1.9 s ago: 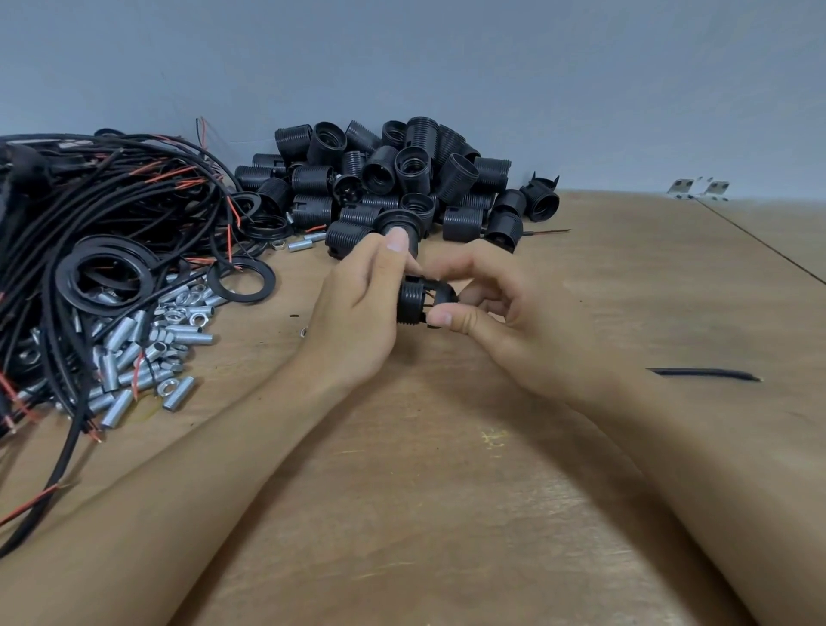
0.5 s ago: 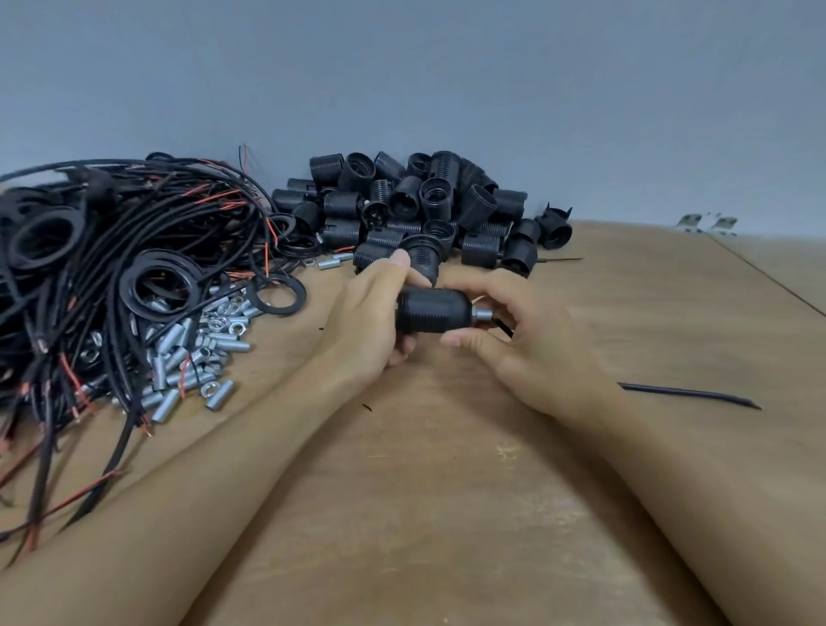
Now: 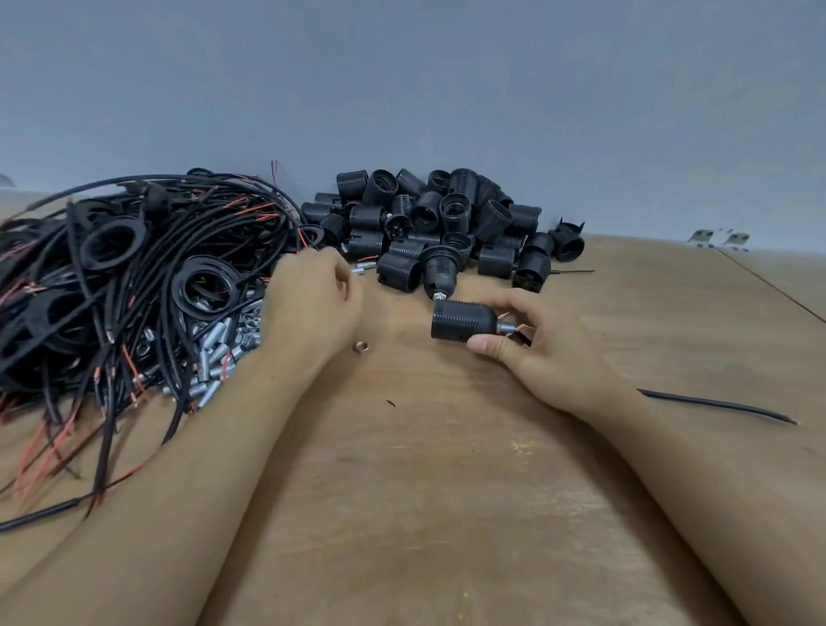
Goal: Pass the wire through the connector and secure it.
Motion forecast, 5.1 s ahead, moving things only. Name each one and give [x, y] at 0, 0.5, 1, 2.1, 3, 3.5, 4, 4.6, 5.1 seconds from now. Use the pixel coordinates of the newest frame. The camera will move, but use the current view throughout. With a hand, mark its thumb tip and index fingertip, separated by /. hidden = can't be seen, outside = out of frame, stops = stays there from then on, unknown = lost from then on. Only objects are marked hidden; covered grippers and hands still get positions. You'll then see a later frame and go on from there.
black lamp socket with cable: [463, 321] [468, 313] [478, 303] [470, 307] [477, 297] [483, 312] [483, 310] [485, 304] [484, 312]
black plastic shade ring: [322, 284] [332, 272] [434, 298] [404, 338] [441, 292] [449, 306] [443, 315] [455, 302] [453, 312]
left hand: [347, 270]/[349, 275] [340, 280]/[325, 262] [441, 291]/[448, 265] [412, 276]/[421, 262] [441, 298]/[445, 268] [443, 333]/[450, 278] [434, 306]/[442, 292] [444, 284]/[449, 270] [375, 230]/[421, 248]
right hand: [468, 340]/[468, 309] [470, 332]/[476, 301] [474, 322]/[479, 288] [470, 327]/[473, 305] [476, 327]/[481, 291] [476, 340]/[488, 299] [476, 336]/[488, 294] [476, 327]/[487, 295] [476, 327]/[489, 295]

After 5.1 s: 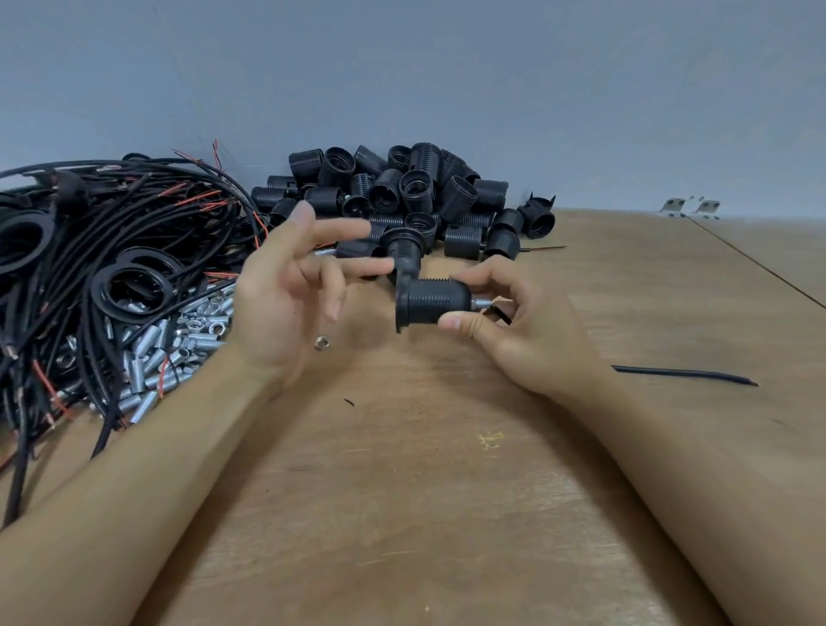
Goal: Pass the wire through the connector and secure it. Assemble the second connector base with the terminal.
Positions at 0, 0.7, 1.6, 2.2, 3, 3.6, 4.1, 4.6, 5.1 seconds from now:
black lamp socket with cable: [436, 301] [444, 289] [634, 253] [642, 267] stops
black plastic shade ring: [403, 302] [413, 288] [629, 248] stops
small metal hex nut: [321, 342] [321, 342] [321, 342] [321, 342] [321, 342] [321, 342] [323, 342] [325, 342] [427, 313]
left hand: [314, 213]/[371, 231] [294, 210]/[359, 222] [351, 276]/[363, 270] [283, 278]/[296, 281] [262, 297]/[279, 288] [365, 282]/[361, 250] [427, 335]/[412, 301] [339, 350]/[321, 334] [423, 326]/[420, 314]
right hand: [437, 314]/[448, 280] [444, 302]/[452, 271] [631, 254]/[648, 229] [538, 252]/[525, 242] [461, 300]/[450, 299] [450, 301]/[441, 296] [427, 318]/[422, 320] [452, 307]/[454, 303] [434, 321]/[427, 309]

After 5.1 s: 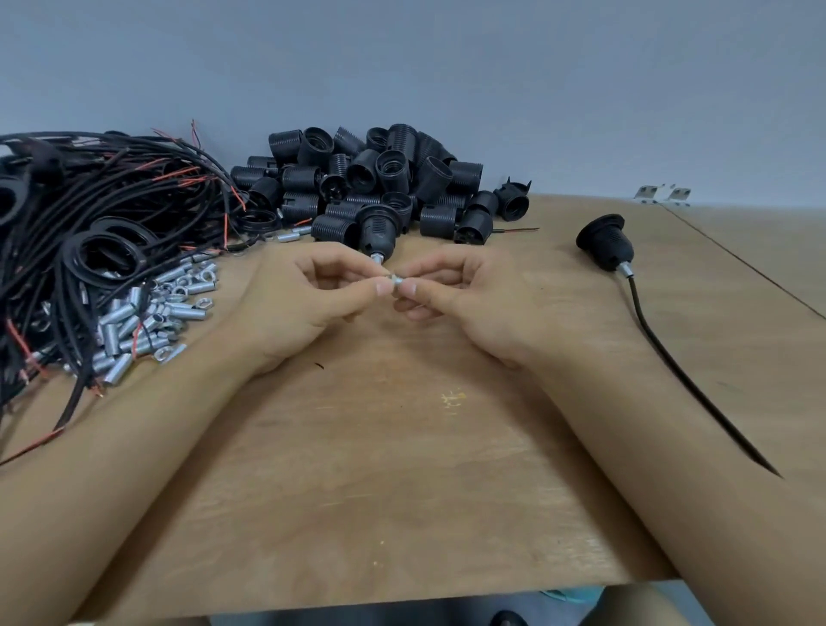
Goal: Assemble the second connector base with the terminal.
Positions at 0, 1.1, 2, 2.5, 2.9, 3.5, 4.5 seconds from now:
threaded metal tube: [399, 280] [391, 267] [377, 266] [380, 267] [386, 267] [383, 267] [388, 262]
small metal hex nut: [392, 279] [388, 265] [373, 264] [379, 265] [384, 265] [379, 266] [379, 258]
left hand: [390, 291]/[388, 281] [383, 265]/[394, 278] [367, 261]/[386, 277] [370, 265]/[384, 278] [371, 266]/[389, 275] [372, 260]/[388, 279] [371, 272]/[386, 263]
right hand: [402, 289]/[395, 278] [398, 273]/[392, 256] [401, 266]/[397, 268] [399, 269]/[395, 266] [398, 275]/[393, 265] [396, 275]/[388, 262] [398, 273]/[390, 256]

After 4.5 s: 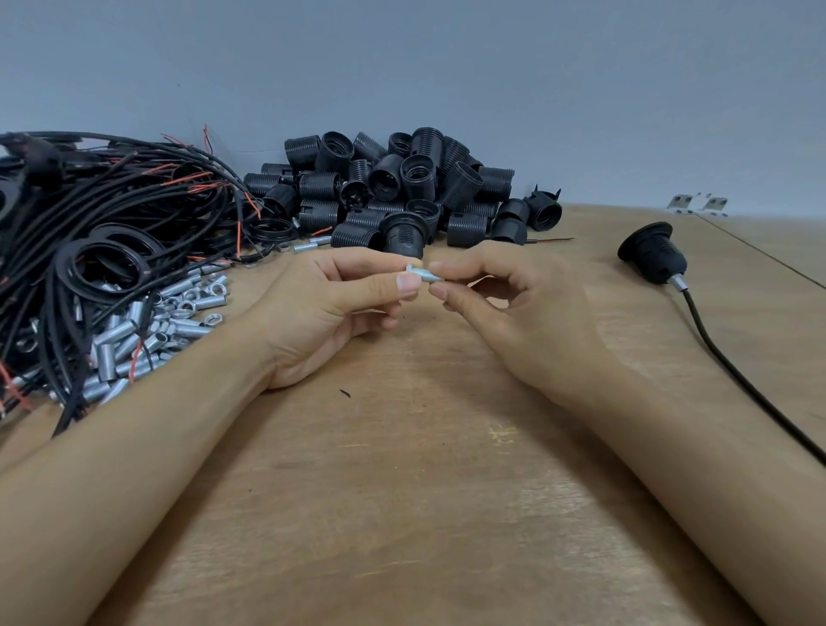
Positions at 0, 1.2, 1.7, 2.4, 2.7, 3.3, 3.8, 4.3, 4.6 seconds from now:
left hand: [406, 285]/[419, 275] [408, 292]/[415, 258] [421, 292]/[423, 271] [408, 281]/[424, 267] [408, 284]/[427, 259] [411, 273]/[430, 261] [410, 277]/[421, 256] [410, 272]/[426, 268] [411, 271]/[427, 264]
right hand: [436, 286]/[427, 267] [427, 287]/[428, 294] [427, 295]/[427, 288] [431, 283]/[436, 272] [439, 269]/[437, 273] [435, 284]/[435, 269] [432, 283]/[435, 273] [433, 289]/[435, 280] [436, 281]/[441, 272]

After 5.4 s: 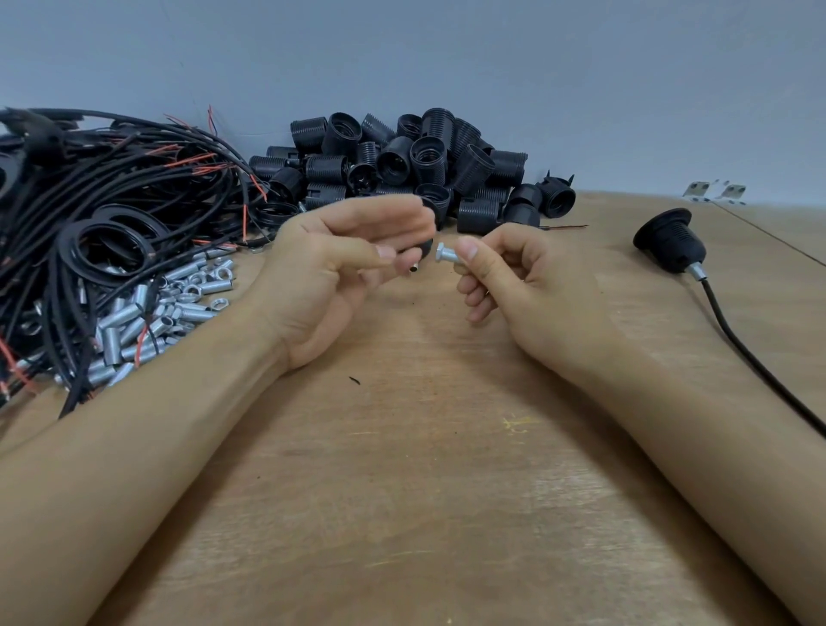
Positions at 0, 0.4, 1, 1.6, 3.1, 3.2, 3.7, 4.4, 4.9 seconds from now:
small metal hex nut: [440, 252] [445, 252] [446, 261] [454, 258] [462, 261] stops
thin black plastic ring: [108, 250] [108, 250] [108, 250] [108, 250] hidden hidden hidden hidden [243, 231]
left hand: [394, 271]/[421, 213] [398, 272]/[424, 207] [396, 267]/[427, 213] [401, 265]/[430, 212] [226, 232]/[202, 195] [178, 243]/[152, 202] [188, 251]/[193, 220] [189, 248]/[204, 206] [221, 209]/[226, 209]
right hand: [457, 244]/[454, 270] [463, 240]/[460, 268] [460, 241]/[460, 270] [465, 236]/[467, 269] [468, 242]/[465, 271] [467, 244]/[463, 273] [469, 249]/[466, 279] stops

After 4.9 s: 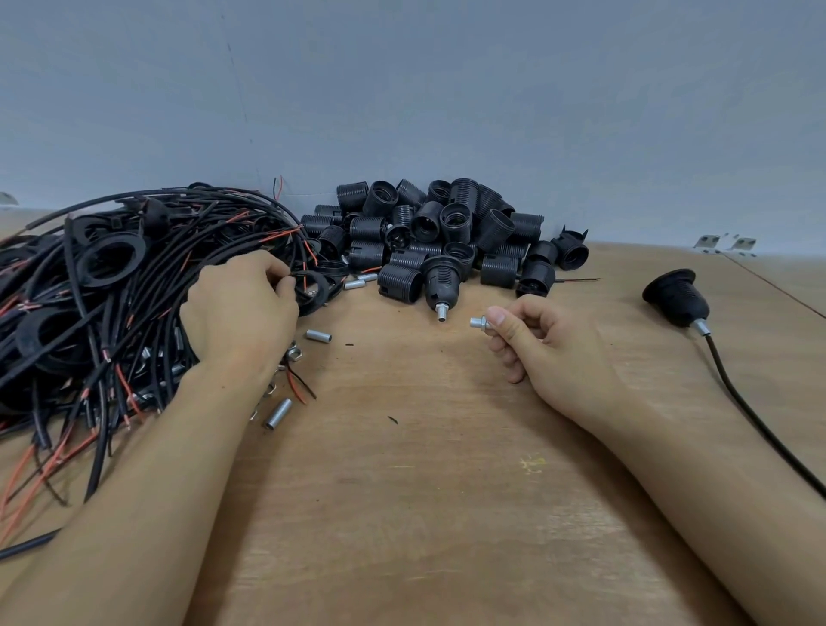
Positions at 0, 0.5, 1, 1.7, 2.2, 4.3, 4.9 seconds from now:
threaded metal tube: [479, 323] [477, 322] [478, 320] [464, 323] [477, 317] [493, 306] [488, 302]
small metal hex nut: [484, 323] [482, 323] [483, 321] [469, 323] [481, 317] hidden [493, 302]
black socket cap: hidden hidden hidden [436, 310] [407, 307] hidden [365, 291]
black socket cap: hidden hidden hidden hidden hidden [595, 193] [450, 307]
left hand: [284, 270]/[288, 268] [371, 268]/[370, 254] [374, 193]/[390, 184] [445, 309]/[435, 289] [411, 303]/[415, 281] [600, 201]/[588, 170] [449, 298]/[447, 285]
right hand: [491, 308]/[490, 334] [488, 309]/[488, 333] [488, 305]/[490, 333] [472, 326]/[472, 318] [482, 318]/[486, 317] [504, 299]/[498, 304] [496, 302]/[498, 295]

